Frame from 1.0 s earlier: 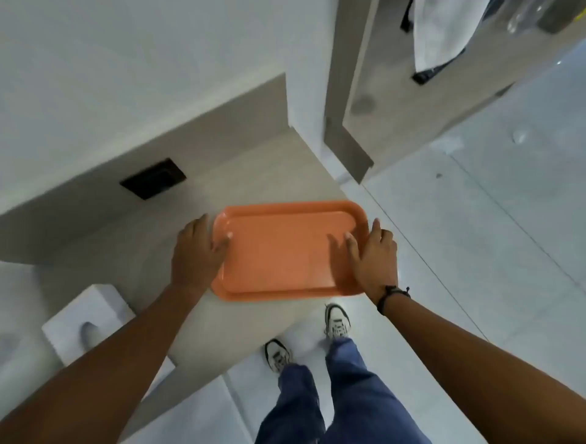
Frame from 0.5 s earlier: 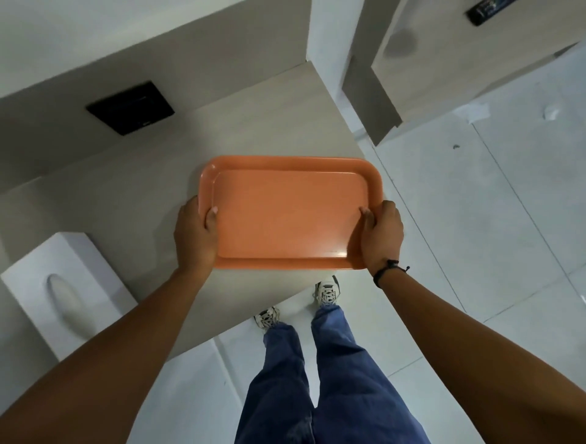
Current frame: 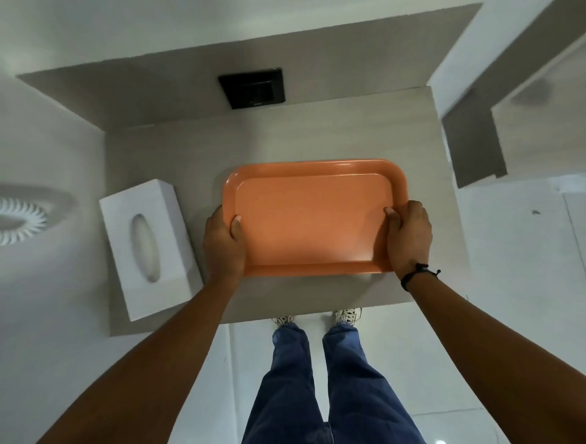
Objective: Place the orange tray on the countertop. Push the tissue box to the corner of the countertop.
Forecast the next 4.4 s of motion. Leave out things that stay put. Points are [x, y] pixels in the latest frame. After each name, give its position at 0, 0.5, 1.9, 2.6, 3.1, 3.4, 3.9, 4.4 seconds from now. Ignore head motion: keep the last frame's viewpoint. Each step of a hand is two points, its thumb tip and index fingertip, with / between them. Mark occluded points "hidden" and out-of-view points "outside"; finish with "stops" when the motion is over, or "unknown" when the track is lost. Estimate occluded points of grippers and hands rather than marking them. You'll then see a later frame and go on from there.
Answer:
orange plastic tray: [315, 218] [303, 213] [291, 154] [284, 155] stops
white tissue box: [148, 248] [148, 248] [148, 248] [137, 249] [136, 245] [129, 217] [119, 184] [113, 177]
left hand: [234, 216]/[229, 210] [232, 216]/[206, 199] [268, 203]/[234, 172] [196, 219]/[143, 205] [173, 245]/[118, 244] [164, 222]/[109, 214] [151, 190]/[97, 177] [147, 210]/[103, 191]
right hand: [394, 208]/[398, 216] [379, 196]/[403, 187] [313, 194]/[336, 158] [233, 264]/[226, 214] [224, 291]/[210, 248] [226, 289]/[211, 247] [226, 290]/[209, 248] [165, 240]/[183, 201]

